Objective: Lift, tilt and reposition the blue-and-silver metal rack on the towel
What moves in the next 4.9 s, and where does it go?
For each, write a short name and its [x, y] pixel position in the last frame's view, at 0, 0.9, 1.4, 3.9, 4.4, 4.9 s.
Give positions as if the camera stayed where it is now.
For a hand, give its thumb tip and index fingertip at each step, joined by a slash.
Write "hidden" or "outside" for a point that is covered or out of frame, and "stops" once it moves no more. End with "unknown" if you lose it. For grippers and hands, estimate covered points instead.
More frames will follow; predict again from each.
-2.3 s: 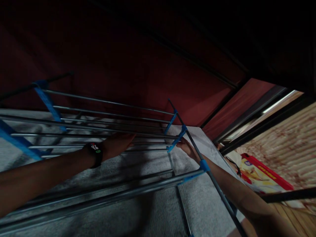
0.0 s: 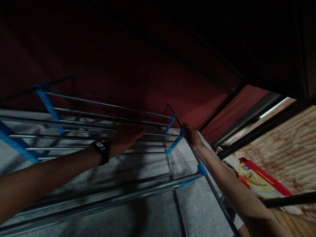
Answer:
blue-and-silver metal rack: [121, 155] [123, 152] [122, 154] [109, 178] [107, 199] [101, 201]
left hand: [138, 136]/[146, 132] [140, 133]/[146, 132] [141, 133]/[146, 132] [31, 103]/[22, 83] unknown
right hand: [186, 125]/[183, 126] [181, 128]/[179, 130] [179, 128]/[180, 131] [183, 133]/[181, 129] [148, 198]/[142, 200] [150, 193]/[137, 194]

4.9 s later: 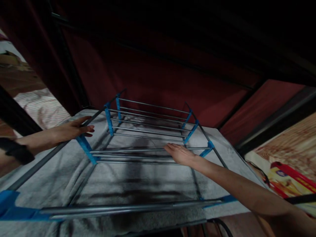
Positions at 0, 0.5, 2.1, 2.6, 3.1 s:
blue-and-silver metal rack: [148, 150] [150, 151] [150, 152] [150, 147] [150, 143]
left hand: [94, 127]/[89, 119] [97, 130]/[96, 128] [97, 129]/[94, 131] unknown
right hand: [173, 152]/[165, 152] [167, 152]/[168, 153] [168, 149]/[168, 150] [170, 144]/[167, 140] [199, 125]/[197, 121]

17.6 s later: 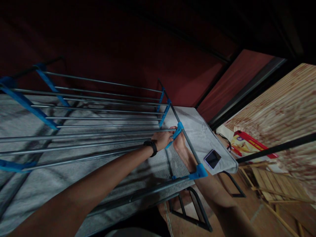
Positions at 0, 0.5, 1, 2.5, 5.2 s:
blue-and-silver metal rack: [109, 135] [109, 134] [104, 135] [103, 136] [119, 125]
left hand: [172, 140]/[174, 138] [173, 140]/[173, 138] [168, 143]/[166, 137] [165, 130]/[166, 131] unknown

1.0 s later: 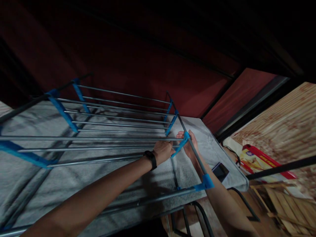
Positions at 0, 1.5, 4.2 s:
blue-and-silver metal rack: [118, 140] [119, 140] [129, 132]
left hand: [174, 151]/[173, 145] [173, 138]/[173, 139] unknown
right hand: [187, 130]/[179, 133] [183, 130]/[179, 135] [168, 125]/[169, 123]

